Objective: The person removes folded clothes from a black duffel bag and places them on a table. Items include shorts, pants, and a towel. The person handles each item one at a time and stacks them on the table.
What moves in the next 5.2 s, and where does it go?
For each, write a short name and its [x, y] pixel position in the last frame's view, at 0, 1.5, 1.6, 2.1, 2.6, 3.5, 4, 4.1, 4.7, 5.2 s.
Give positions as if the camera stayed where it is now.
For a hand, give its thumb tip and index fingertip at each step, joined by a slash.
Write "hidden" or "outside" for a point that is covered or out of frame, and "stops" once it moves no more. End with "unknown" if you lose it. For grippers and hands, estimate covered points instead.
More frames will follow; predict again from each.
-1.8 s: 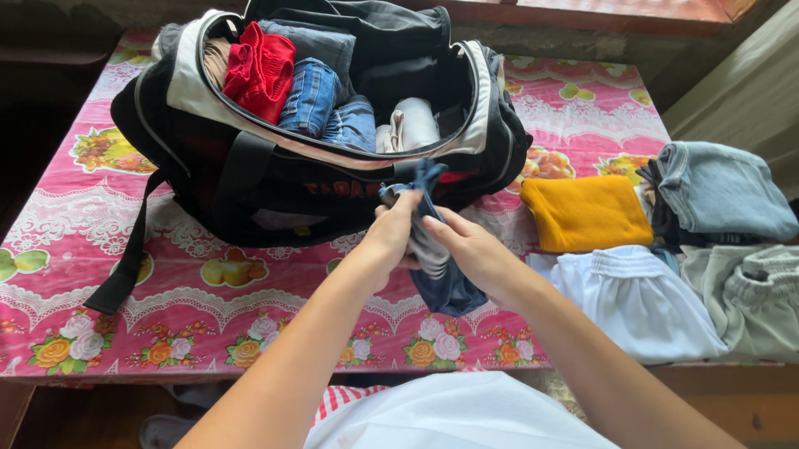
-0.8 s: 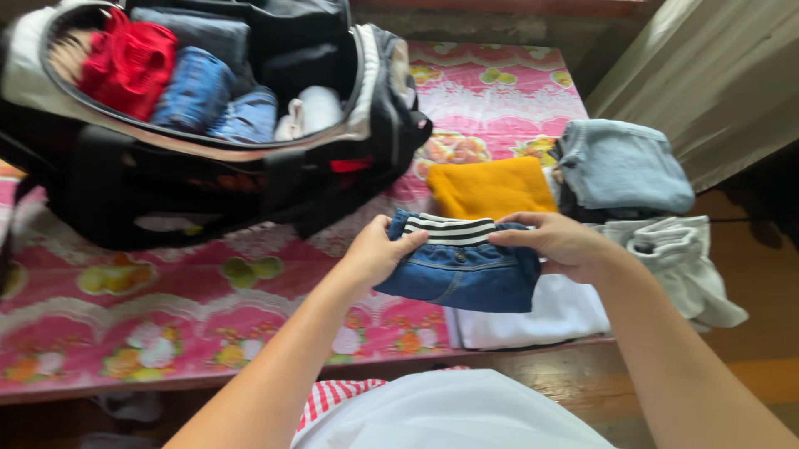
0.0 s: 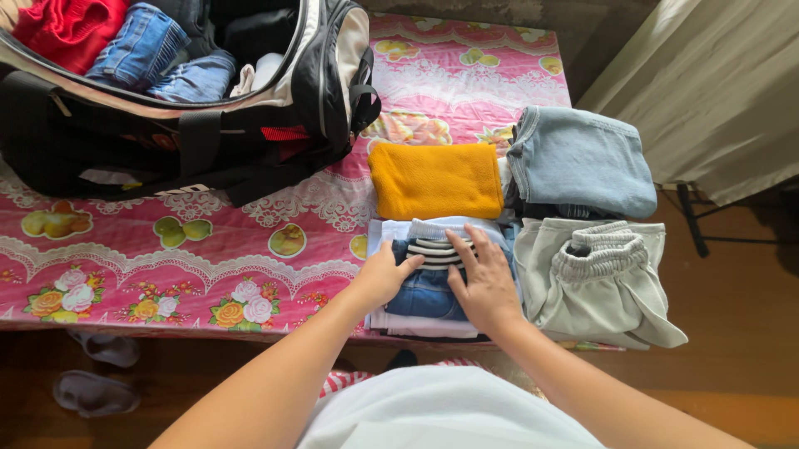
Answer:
denim shorts with striped waistband: [432, 274] [322, 227] stops
plain light blue denim shorts: [197, 79] [197, 79] [197, 79] [212, 80] [182, 43] [155, 138] [170, 160] [163, 158] [173, 172] [114, 162]
blue jean shorts with back pocket: [137, 47] [137, 47] [137, 47] [137, 47] [141, 35] [197, 64] stops
left hand: [422, 259]/[397, 246] [127, 67]/[156, 76] [125, 62]/[144, 71] [190, 92]/[192, 95] [157, 40]/[163, 49] [187, 138]/[173, 128] [147, 138]/[198, 169] [152, 147]/[198, 175] [106, 160]/[132, 168] [124, 107]/[172, 119]
right hand: [450, 271]/[450, 232] [180, 62]/[182, 62] [188, 62]/[190, 63] [205, 96]/[224, 112] [184, 42]/[192, 53] [143, 128]/[172, 122] [211, 120]/[194, 115] [201, 111]/[181, 105] [273, 127]/[273, 123] [133, 153]/[164, 126]

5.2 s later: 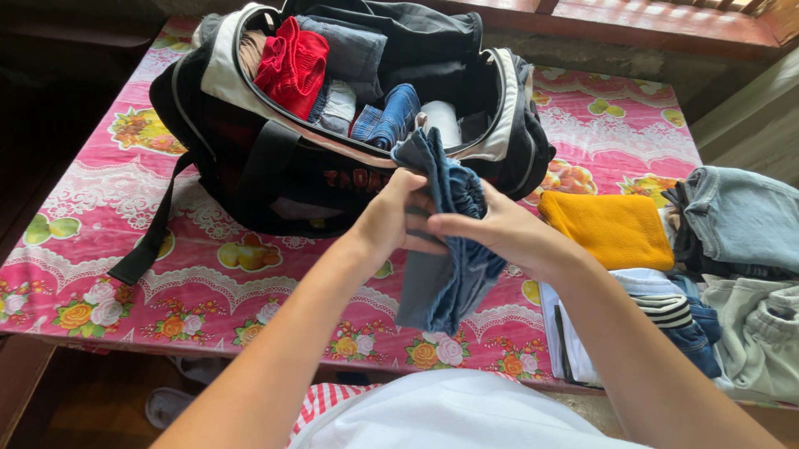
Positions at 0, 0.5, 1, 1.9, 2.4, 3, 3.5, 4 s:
plain light blue denim shorts: [447, 237] [474, 224] [514, 240] [663, 334] [637, 328] [667, 331] stops
left hand: [421, 179]/[442, 186] [399, 170]/[422, 199] [463, 196]/[472, 198] [586, 304]/[570, 316] [569, 291]/[554, 304] [510, 225]/[522, 222] [384, 160]/[400, 164] [368, 129]/[381, 132]
right hand: [443, 225]/[442, 194] [523, 197]/[489, 197] [643, 241]/[560, 236] [737, 290]/[752, 256] [670, 319]/[669, 280] [614, 229]/[593, 214] [468, 157]/[452, 151] [406, 125]/[403, 133]

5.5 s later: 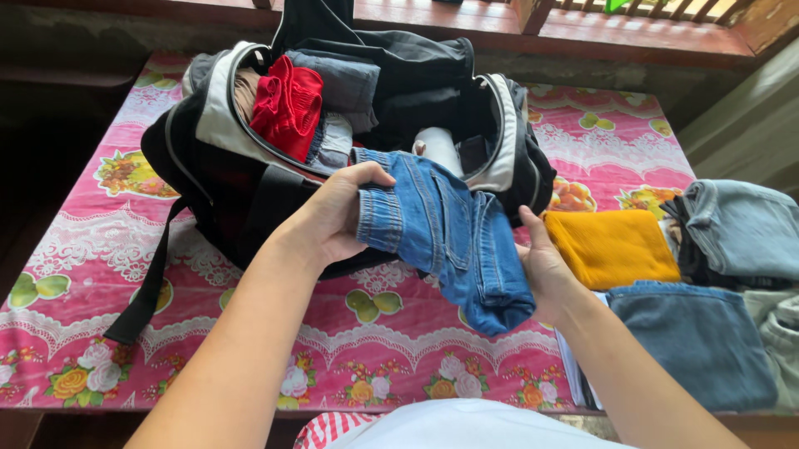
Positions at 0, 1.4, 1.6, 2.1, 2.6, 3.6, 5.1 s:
blue jean shorts with back pocket: [447, 237] [588, 317] [680, 347] [775, 373] [713, 356] [707, 361] [707, 361]
left hand: [391, 178]/[407, 184] [537, 225]/[535, 244] [627, 299]/[569, 237] [710, 337]/[685, 322] [658, 327]/[613, 319] [515, 225]/[525, 219] [334, 154]/[327, 144]
right hand: [523, 208]/[468, 239] [579, 301]/[564, 249] [700, 333]/[649, 283] [785, 325]/[747, 279] [702, 328]/[700, 290] [601, 226]/[574, 216] [333, 162]/[336, 174]

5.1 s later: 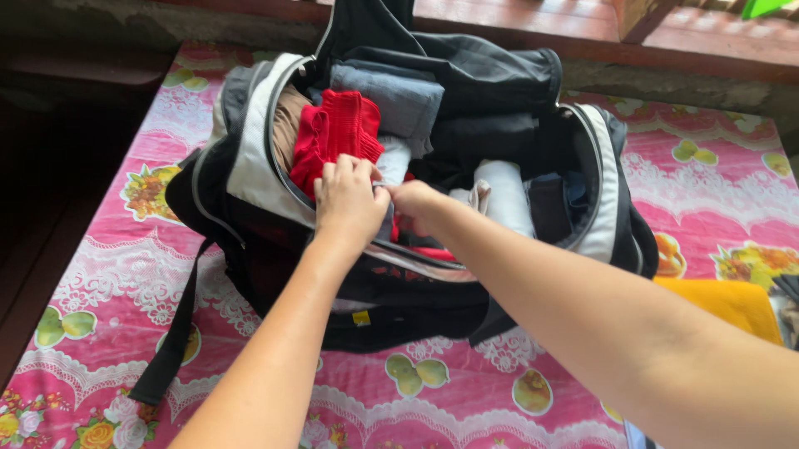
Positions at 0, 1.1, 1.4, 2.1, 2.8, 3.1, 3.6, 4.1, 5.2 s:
faded gray-blue denim shorts: [391, 172] [555, 361] [572, 387] outside outside outside outside outside outside
red shorts: [337, 140] [366, 154] stops
left hand: [381, 188]/[373, 173] [517, 321]/[492, 262] [541, 320]/[478, 270] [630, 401]/[625, 402] outside outside outside outside outside
right hand: [375, 184]/[378, 197] [578, 335]/[546, 307] [675, 375]/[644, 363] outside outside outside outside outside outside

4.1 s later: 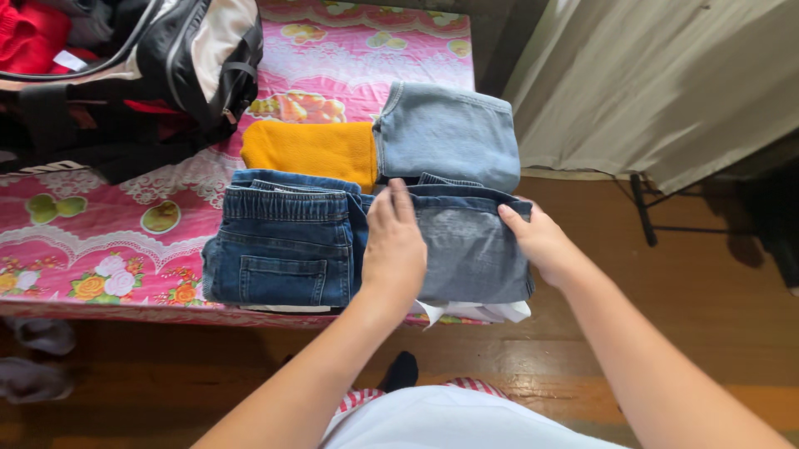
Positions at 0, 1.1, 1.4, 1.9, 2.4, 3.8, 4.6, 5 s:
red shorts: [30, 37] [30, 37] [30, 37] [30, 37] [30, 37] [45, 52] outside outside
left hand: [406, 232]/[392, 184] [312, 203]/[330, 191] [46, 192]/[94, 175] outside outside [26, 80]/[42, 60] outside outside
right hand: [501, 207]/[512, 198] [401, 230]/[396, 196] [170, 207]/[165, 182] outside outside [8, 39]/[44, 67] outside outside

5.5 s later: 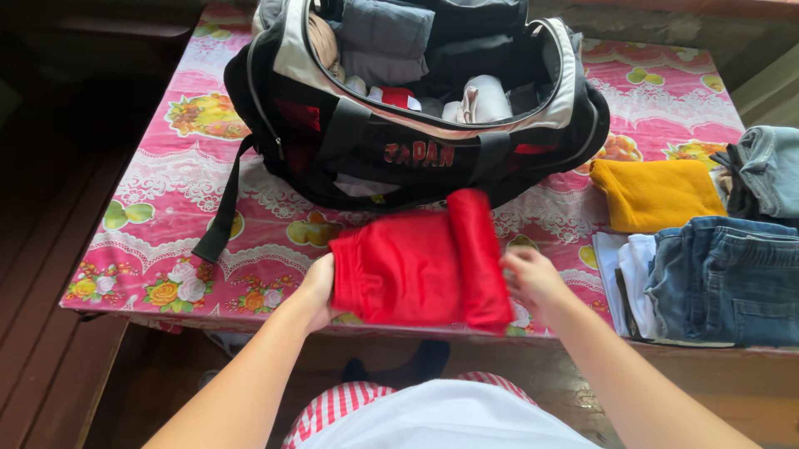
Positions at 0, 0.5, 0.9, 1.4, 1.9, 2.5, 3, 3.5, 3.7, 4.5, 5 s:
red shorts: [419, 267] [414, 275] [423, 278] [440, 279] [419, 284] [424, 275] [441, 272] [588, 271] [667, 250] [648, 162] [636, 182]
left hand: [340, 253]/[367, 257] [374, 277]/[370, 282] [350, 275]/[347, 280] [364, 275]/[365, 284] [375, 261]/[401, 273] [406, 262]/[414, 269] [406, 233]/[411, 247] [554, 226]/[551, 232] [624, 153]/[637, 178] [600, 154]/[588, 159] [588, 185]/[566, 190]
right hand: [505, 257]/[503, 253] [437, 288]/[470, 240] [538, 270]/[549, 255] [510, 263]/[512, 241] [397, 301]/[397, 266] [466, 259]/[476, 249] [587, 218]/[495, 225] [639, 233]/[598, 213] [731, 207]/[690, 203] [685, 140]/[668, 142] [665, 180]/[689, 133]

